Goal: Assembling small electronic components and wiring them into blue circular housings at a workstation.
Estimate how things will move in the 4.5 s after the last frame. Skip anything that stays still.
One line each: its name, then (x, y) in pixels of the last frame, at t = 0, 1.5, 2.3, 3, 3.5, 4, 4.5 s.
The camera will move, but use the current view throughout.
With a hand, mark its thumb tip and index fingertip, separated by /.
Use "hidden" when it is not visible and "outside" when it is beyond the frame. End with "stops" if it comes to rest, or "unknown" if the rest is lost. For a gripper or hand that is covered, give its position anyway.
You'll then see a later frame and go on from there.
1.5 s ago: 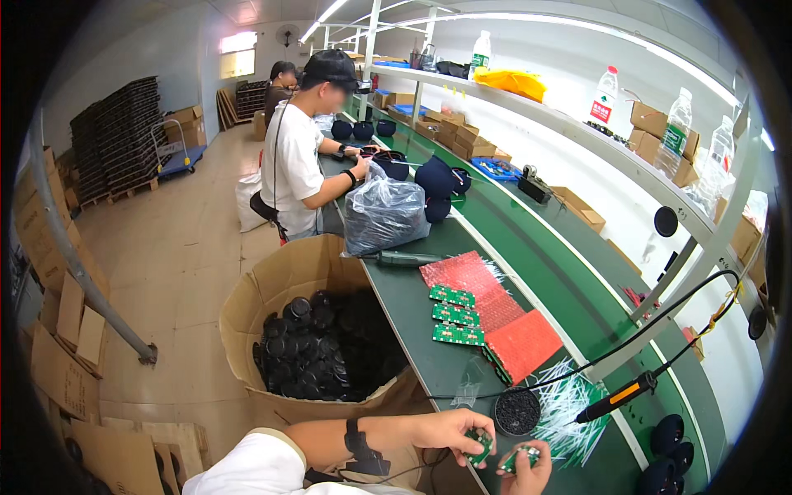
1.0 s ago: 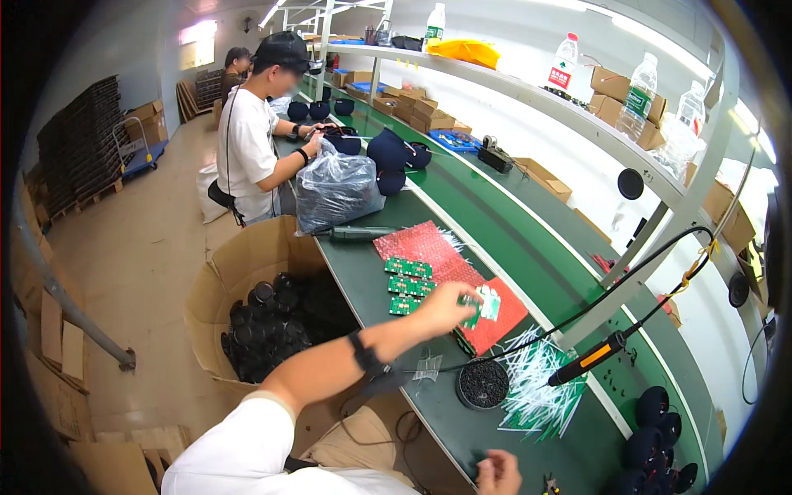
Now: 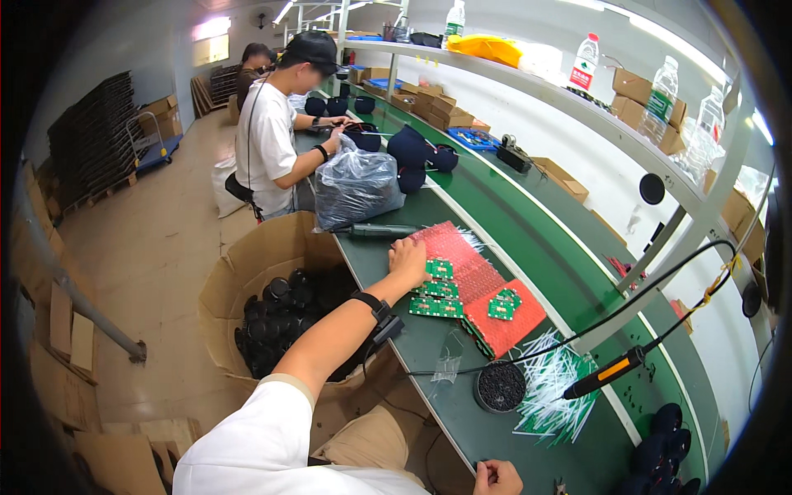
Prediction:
pair of green circuit boards: (432, 267) (482, 457) (453, 264) stops
pair of green circuit boards: (436, 288) (436, 288) (436, 288) (472, 443) (472, 453) (480, 313) (473, 278)
left hand: (426, 276)/(419, 252) (485, 458)/(485, 451) (442, 264)/(429, 249) (461, 421)/(465, 412) (464, 456)/(476, 447) (472, 329)/(486, 315) (467, 294)/(470, 267)
right hand: (483, 464)/(487, 464) (501, 455)/(504, 445) (486, 460)/(489, 459) (485, 448)/(496, 439) (480, 453)/(483, 452) (501, 460)/(507, 453) (484, 461)/(488, 462)

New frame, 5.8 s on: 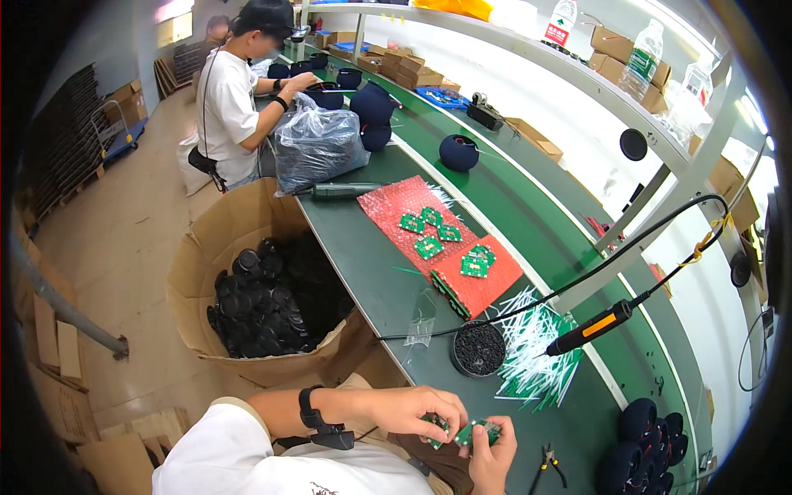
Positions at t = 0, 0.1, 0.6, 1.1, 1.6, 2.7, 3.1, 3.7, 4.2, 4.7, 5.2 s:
pair of green circuit boards: (458, 432) (462, 431) (408, 200) stops
bunch of dark plastic covers: hidden hidden hidden hidden (302, 272) (298, 276) (297, 277) (258, 227) (377, 227) (375, 232) (374, 237)
left hand: (445, 440)/(450, 441) (453, 431)/(460, 432) (398, 205)/(403, 194) (284, 273)/(284, 273) (312, 269)/(299, 286) (354, 285)/(358, 272) (316, 281)/(315, 281) (250, 218)/(261, 218) (363, 208)/(370, 211) (358, 201)/(359, 191) (359, 196)/(357, 194)
right hand: (471, 427)/(472, 426) (475, 425)/(477, 418) (468, 430)/(473, 430) (473, 430)/(478, 438) (484, 438)/(486, 448) (477, 442)/(481, 449) (473, 437)/(477, 447) (465, 426)/(472, 433) (463, 432)/(470, 437) stops

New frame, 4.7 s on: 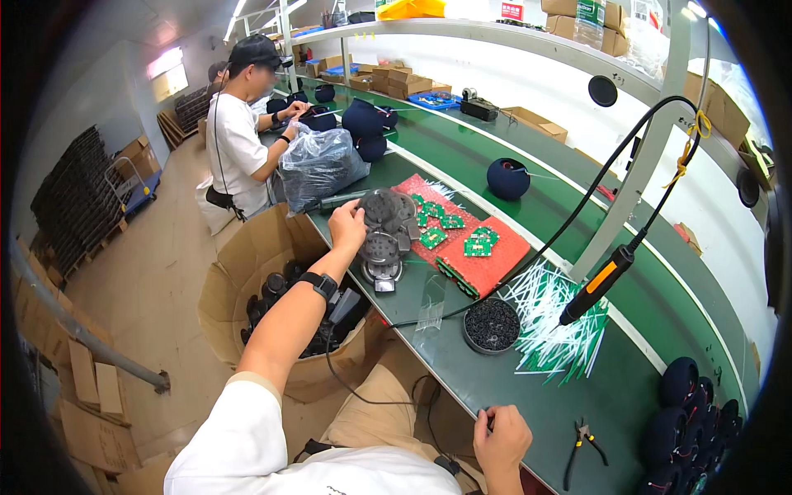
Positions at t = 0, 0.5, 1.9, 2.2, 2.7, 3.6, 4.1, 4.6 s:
small green circuit board: (478, 247) (478, 247) (473, 239) (479, 312) (517, 415) (523, 420) (511, 428) hidden
dark round plastic cover: hidden hidden (517, 405) (521, 409) (530, 399) (514, 421) (511, 425) (519, 437)
left hand: (362, 208)/(362, 200) (361, 203)/(360, 201) (471, 243)/(462, 228) (477, 300)/(474, 291) (514, 402)/(523, 392) (488, 447)/(500, 423) (484, 442)/(512, 419) (506, 438)/(519, 417)
right hand: (484, 415)/(491, 418) (485, 416)/(493, 418) (512, 435)/(535, 417) (518, 438)/(530, 425) (535, 418)/(535, 408) (533, 426)/(540, 413) (525, 437)/(533, 420) (516, 440)/(528, 426)

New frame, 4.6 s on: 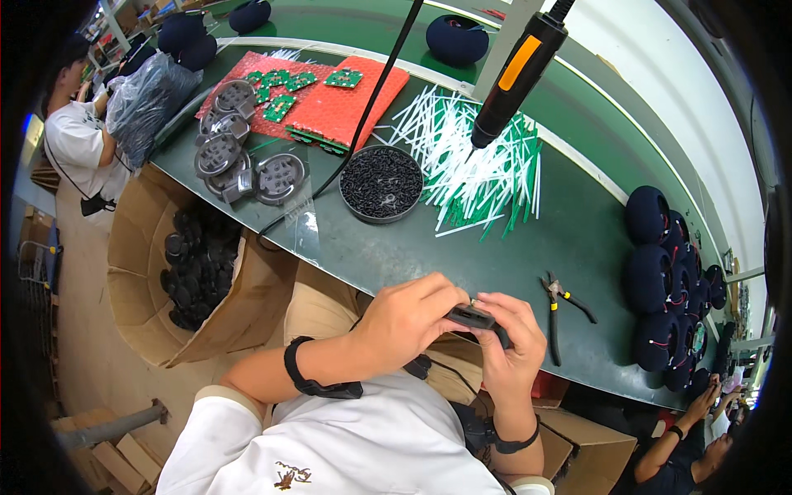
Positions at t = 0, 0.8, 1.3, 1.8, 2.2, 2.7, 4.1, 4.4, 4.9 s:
dark round plastic cover: (475, 322) (472, 326) (469, 325) (469, 325) (471, 325) (466, 324) (454, 311) stops
left hand: (457, 328)/(463, 298) (457, 328)/(465, 302) (442, 322)/(462, 298) (444, 320)/(462, 303) (452, 321)/(465, 301) (451, 323)/(461, 306) (436, 363)/(441, 310) (436, 363)/(439, 311) (433, 365)/(448, 305)
right hand: (473, 326)/(481, 305) (472, 330)/(479, 310) (468, 329)/(474, 307) (467, 332)/(473, 310) (471, 330)/(476, 309) (469, 328)/(476, 316) (462, 325)/(464, 294) stops

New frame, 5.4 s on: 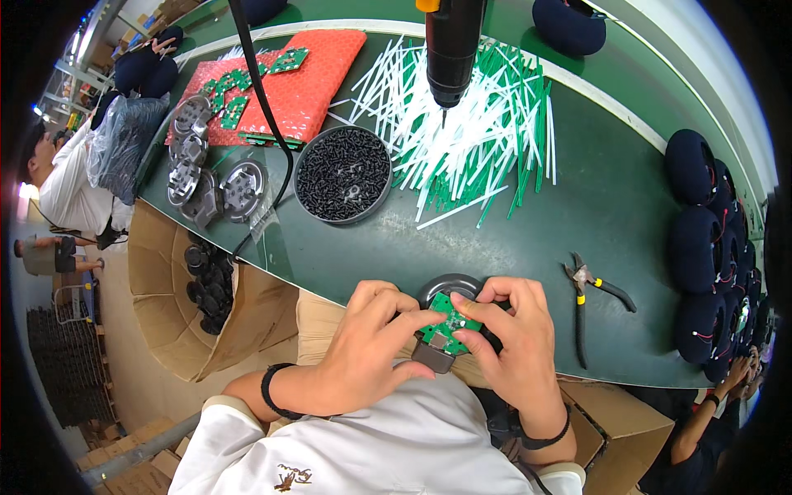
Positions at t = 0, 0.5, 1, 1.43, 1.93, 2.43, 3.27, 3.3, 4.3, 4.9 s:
small green circuit board: (447, 324) (450, 319) (453, 316) (456, 290) stops
dark round plastic cover: (448, 317) (452, 312) (453, 313) (457, 285) (463, 290) stops
blue round housing: (569, 25) (569, 25) (569, 25) (569, 25) (616, 54) (588, 190) (601, 251) (595, 248) (577, 238) (587, 245)
black and yellow cutting pliers: (588, 291) (588, 291) (588, 291) (588, 291) (588, 291) (588, 291) (610, 321) (611, 320) (618, 297) (632, 323)
white zip tie tail: hidden hidden hidden (664, 24) (664, 55) (706, 188) (727, 356) (722, 346) (710, 337) (669, 193)
left hand: (426, 373)/(445, 311) (432, 374)/(444, 311) (435, 365)/(446, 308) (440, 313)/(439, 259) (429, 270)/(428, 254) (440, 266)/(439, 252) (616, 297)/(644, 271) (614, 292)/(640, 262) (632, 266)/(631, 249) (579, 173)/(567, 161)
right hand: (461, 335)/(460, 298) (462, 330)/(462, 295) (466, 323)/(476, 296) (541, 260)/(555, 208) (621, 75)/(624, 50) (598, 219)/(626, 193) (600, 329)/(621, 315) (600, 328)/(621, 313) (602, 297)/(624, 286) (607, 310)/(635, 306)

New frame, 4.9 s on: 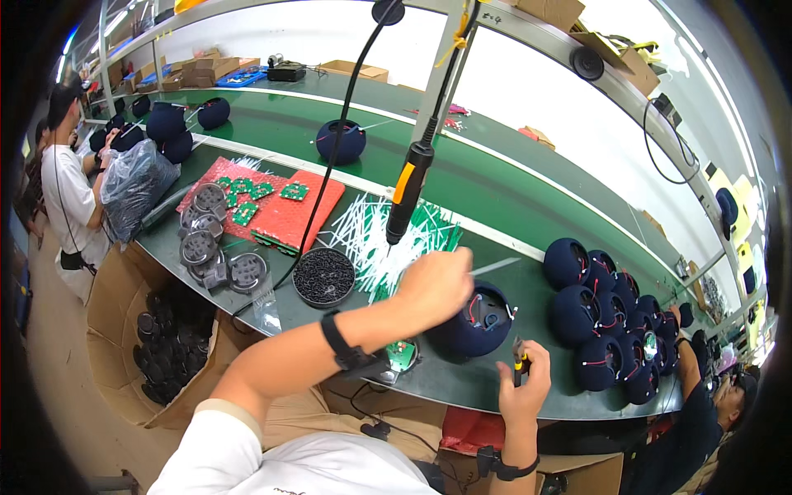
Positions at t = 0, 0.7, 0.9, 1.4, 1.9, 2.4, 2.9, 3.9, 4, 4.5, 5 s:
blue round housing: (473, 318) (501, 210) (510, 203) (537, 215) stops
blue round housing: (340, 141) (340, 141) (340, 141) (340, 141) (340, 141) (418, 137) (446, 279) (488, 310) (505, 314) (478, 299) (476, 297)
black and yellow cutting pliers: (520, 363) (501, 204) (506, 191) (472, 257) (479, 263) (479, 263) (479, 263) (479, 263) (479, 263) (577, 294) (484, 335)
left hand: (463, 277)/(456, 273) (353, 327)/(351, 318) (360, 332)/(359, 326) (360, 338)/(358, 333) (363, 342)/(357, 337) (363, 339)/(355, 335) (422, 327)/(428, 310) (457, 279)/(458, 276) (464, 280)/(465, 275) (466, 329)/(485, 303) (465, 331)/(485, 305)
right hand: (500, 362)/(519, 352) (495, 227)/(510, 206) (505, 212)/(516, 194) (473, 260)/(485, 246) (408, 169)/(392, 139) (458, 171)/(468, 147) (467, 331)/(488, 297) (504, 276)/(520, 254) (476, 283)/(498, 251) (556, 306)/(562, 295) (481, 353)/(491, 333)

